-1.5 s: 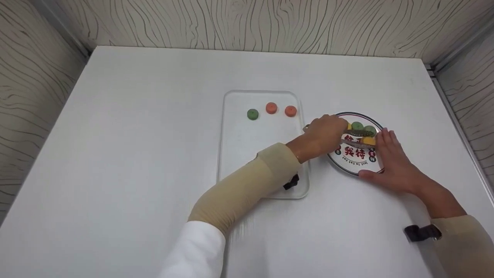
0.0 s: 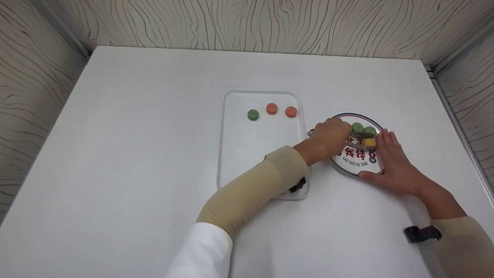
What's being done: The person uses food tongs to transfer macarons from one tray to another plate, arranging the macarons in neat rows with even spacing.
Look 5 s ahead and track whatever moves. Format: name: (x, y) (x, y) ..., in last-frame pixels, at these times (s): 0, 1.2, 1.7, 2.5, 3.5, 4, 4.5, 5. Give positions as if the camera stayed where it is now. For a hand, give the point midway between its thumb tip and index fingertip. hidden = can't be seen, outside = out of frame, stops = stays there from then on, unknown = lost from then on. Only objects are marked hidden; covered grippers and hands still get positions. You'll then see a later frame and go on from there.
metal food tongs: (351, 139) (350, 139) (348, 135) (333, 128) (302, 119) (285, 116) (272, 113) (253, 111)
left hand: (352, 144) (354, 146) (351, 143) (335, 136) (307, 127) (293, 129) (279, 125) (262, 120)

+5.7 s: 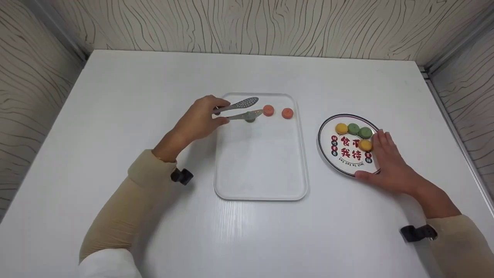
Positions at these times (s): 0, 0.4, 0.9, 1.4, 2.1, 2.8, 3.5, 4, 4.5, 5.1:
metal food tongs: (227, 113) (214, 116) (214, 119) (217, 120) (223, 119) (225, 119) (226, 118) (227, 118) (229, 117) (235, 117)
green macaron: (250, 117) (250, 117) (250, 117) (250, 117) (250, 117) (250, 117) (250, 117) (251, 116) (254, 116) (260, 116)
left hand: (235, 121) (223, 124) (222, 126) (225, 126) (230, 126) (232, 126) (233, 125) (234, 126) (236, 125) (241, 126)

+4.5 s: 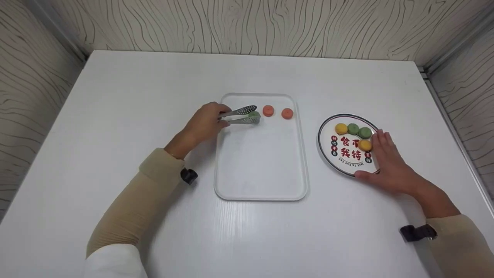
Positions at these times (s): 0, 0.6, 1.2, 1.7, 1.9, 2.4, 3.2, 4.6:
metal food tongs: (229, 117) (234, 117) (241, 119) (252, 120) (257, 120) (268, 121) (292, 124) (328, 132)
green macaron: (254, 117) (260, 117) (268, 119) (279, 120) (284, 121) (296, 123) (319, 127) (353, 136)
left hand: (236, 126) (241, 126) (248, 127) (259, 129) (263, 129) (275, 130) (298, 133) (332, 140)

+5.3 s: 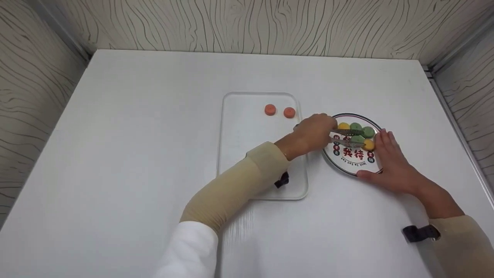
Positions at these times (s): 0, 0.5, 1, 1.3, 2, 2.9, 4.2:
metal food tongs: (337, 136) (335, 137) (335, 137) (336, 138) (336, 137) (334, 132) (305, 119)
left hand: (340, 142) (339, 143) (339, 144) (339, 143) (340, 143) (338, 139) (311, 128)

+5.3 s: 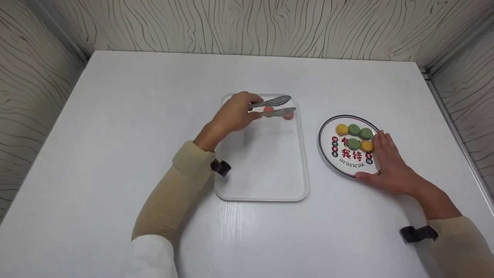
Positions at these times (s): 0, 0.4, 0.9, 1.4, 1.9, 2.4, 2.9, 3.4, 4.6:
metal food tongs: (261, 109) (250, 110) (245, 110) (246, 111) (247, 111) (248, 111) (252, 110) (257, 110) (284, 116)
orange-pink macaron: (269, 111) (269, 111) (269, 111) (269, 111) (269, 110) (270, 109) (275, 109) (281, 110) (308, 117)
left hand: (269, 117) (257, 116) (251, 117) (252, 119) (254, 119) (255, 119) (259, 119) (265, 118) (291, 125)

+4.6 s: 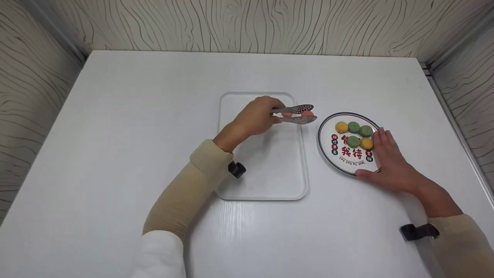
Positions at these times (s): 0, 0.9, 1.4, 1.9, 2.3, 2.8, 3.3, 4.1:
metal food tongs: (283, 114) (306, 126) (317, 131) stops
orange-pink macaron: (307, 115) (330, 129) (340, 136) stops
left hand: (290, 123) (311, 133) (321, 138) stops

